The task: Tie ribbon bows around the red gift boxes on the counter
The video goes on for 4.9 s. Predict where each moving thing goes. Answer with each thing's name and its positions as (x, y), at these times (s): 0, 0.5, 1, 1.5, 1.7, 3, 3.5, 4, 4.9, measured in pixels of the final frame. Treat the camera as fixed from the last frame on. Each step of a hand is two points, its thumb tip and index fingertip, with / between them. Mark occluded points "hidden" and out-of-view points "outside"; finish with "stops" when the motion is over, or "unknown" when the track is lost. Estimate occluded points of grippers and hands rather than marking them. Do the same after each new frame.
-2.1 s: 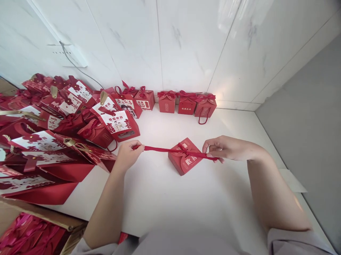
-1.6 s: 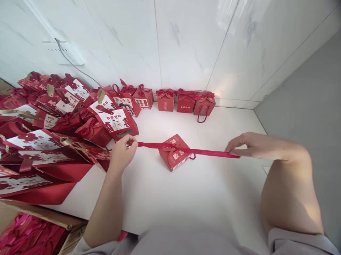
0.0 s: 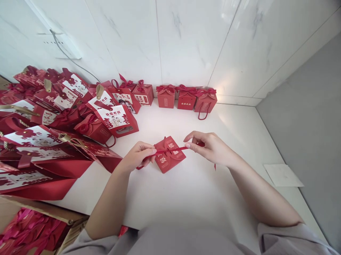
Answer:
small red gift box: (169, 154) (167, 154) (168, 155) (168, 153) (169, 153) (168, 160) stops
left hand: (157, 150)/(152, 162) (158, 146)/(151, 157) (154, 146)/(150, 157) (157, 146)/(150, 158) (160, 144)/(154, 156) (155, 166)/(151, 168) (153, 174)/(150, 174) (168, 155)/(168, 154) (169, 157)/(170, 157)
right hand: (188, 145)/(187, 146) (182, 154)/(186, 153) (191, 146)/(185, 152) (190, 148)/(189, 152) (199, 164)/(201, 163) (180, 153)/(183, 158) (180, 153)/(181, 158) (179, 157)/(174, 157) (171, 157)/(168, 153)

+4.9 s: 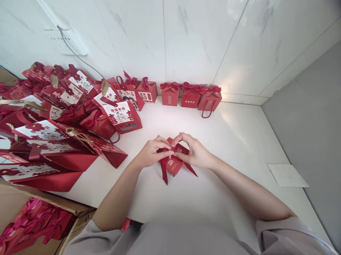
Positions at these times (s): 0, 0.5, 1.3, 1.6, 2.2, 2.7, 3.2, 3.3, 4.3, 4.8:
small red gift box: (174, 157) (172, 157) (172, 157) (173, 158) (174, 158) (174, 157) (174, 157) (174, 157) (171, 156) (159, 156)
red satin ribbon: (174, 152) (173, 151) (171, 151) (171, 154) (172, 155) (171, 152) (171, 153) (171, 152) (172, 152) (158, 154)
left hand: (173, 153)/(174, 154) (172, 153)/(167, 150) (169, 147)/(167, 152) (171, 152)/(167, 152) (168, 154)/(170, 155) (166, 152)/(167, 153) (165, 151)/(159, 158) (165, 152)/(160, 158) (156, 154)/(155, 160) (145, 150)/(144, 155)
right hand: (175, 152)/(172, 148) (175, 149)/(175, 148) (175, 151)/(173, 152) (177, 155)/(173, 158) (176, 154)/(175, 156) (175, 149)/(172, 149) (173, 154)/(172, 150) (174, 153)/(173, 150) (181, 149)/(185, 151) (181, 142)/(176, 141)

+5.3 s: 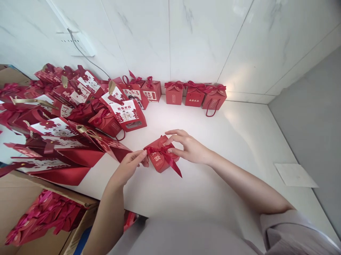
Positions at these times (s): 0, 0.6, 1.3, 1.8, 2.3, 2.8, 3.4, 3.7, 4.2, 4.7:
small red gift box: (162, 154) (169, 150) (171, 155) (174, 151) (176, 153) stops
red satin ribbon: (163, 151) (168, 146) (168, 151) (172, 149) (174, 149) (174, 150) (176, 152) (175, 152) (177, 150) (177, 149)
left hand: (145, 151)/(148, 163) (164, 142)/(162, 139) (166, 142)/(162, 147) (165, 144)/(160, 152) (167, 144)/(165, 140) (167, 152)/(165, 149) (172, 148)/(167, 156) (170, 148)/(164, 156) (171, 146)/(168, 152) (170, 144)/(165, 153)
right hand: (171, 150)/(166, 146) (176, 132)/(161, 133) (174, 132)/(169, 134) (178, 174)/(183, 182) (185, 151)/(180, 148) (181, 150)/(183, 152) (183, 147)/(190, 152) (184, 148)/(189, 153) (187, 149)/(188, 151) (187, 148)/(192, 152)

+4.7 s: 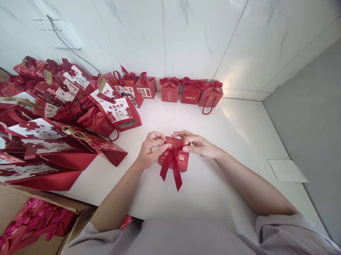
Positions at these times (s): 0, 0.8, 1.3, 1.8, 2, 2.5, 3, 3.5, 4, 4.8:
small red gift box: (174, 154) (178, 149) (179, 148) (180, 150) (181, 150) (180, 150) (178, 150) (180, 150) stops
red satin ribbon: (174, 150) (177, 146) (178, 145) (180, 145) (180, 145) (177, 145) (178, 147) (179, 148) stops
left hand: (166, 145)/(161, 154) (165, 144)/(164, 142) (174, 165)/(174, 169) (166, 162)/(161, 151) (175, 157)/(173, 147) (172, 145)/(172, 149) (170, 145)/(163, 156) (169, 151)/(165, 161) (162, 159)/(161, 155) (180, 148)/(178, 149)
right hand: (184, 149)/(188, 152) (185, 143)/(188, 150) (184, 140)/(188, 150) (185, 140)/(183, 149) (184, 140)/(182, 148) (185, 139)/(186, 149) (184, 139)/(187, 148) (184, 138)/(181, 145) (186, 137)/(188, 146) (183, 143)/(192, 149)

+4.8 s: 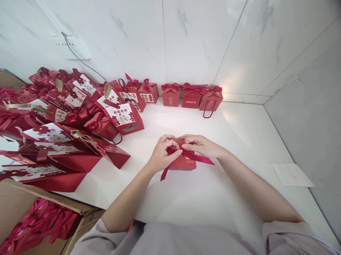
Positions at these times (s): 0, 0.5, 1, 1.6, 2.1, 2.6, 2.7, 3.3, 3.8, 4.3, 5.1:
small red gift box: (182, 154) (182, 155) (181, 154) (179, 153) (176, 153) (177, 153) (177, 153) (177, 153) (173, 150) (174, 150) (176, 142)
red satin ribbon: (181, 151) (182, 152) (179, 151) (176, 150) (173, 149) (175, 150) (175, 150) (174, 149) (172, 146) (173, 146) (173, 141)
left hand: (181, 151)/(179, 151) (180, 151)/(178, 151) (169, 150)/(167, 151) (168, 141)/(167, 152) (168, 141)/(166, 150) (165, 138)/(169, 148) (167, 141)/(167, 154) (169, 147)/(169, 153) (159, 149)/(164, 142) (157, 144)/(165, 142) (167, 145)/(165, 150)
right hand: (183, 146)/(192, 151) (184, 143)/(186, 151) (192, 136)/(194, 141) (190, 151)/(189, 153) (191, 154)/(185, 159) (195, 154)/(194, 154) (194, 153)/(191, 150) (184, 143)/(184, 149) (186, 144)/(185, 138) (188, 147)/(183, 149) (180, 158)/(174, 157)

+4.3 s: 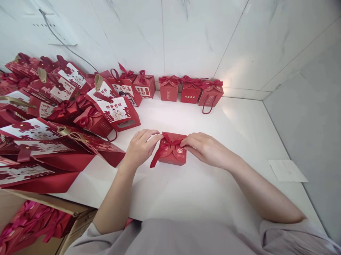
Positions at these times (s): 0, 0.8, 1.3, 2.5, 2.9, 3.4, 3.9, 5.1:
small red gift box: (173, 149) (175, 140) (174, 145) (176, 150) (177, 151) (176, 147) (176, 151) (177, 153)
red satin ribbon: (172, 145) (172, 139) (173, 142) (175, 147) (175, 150) (174, 145) (173, 150) (175, 151)
left hand: (154, 142)/(163, 139) (165, 144)/(163, 149) (162, 138)/(156, 146) (168, 141)/(160, 153) (167, 140)/(161, 153) (167, 142)/(160, 153) (168, 141)/(160, 154) (168, 143)/(168, 153)
right hand: (188, 146)/(182, 147) (179, 157)/(172, 156) (194, 151)/(194, 149) (191, 148)/(187, 150) (189, 150)/(203, 164) (189, 142)/(198, 154) (193, 156)/(209, 165) (183, 146)/(181, 146)

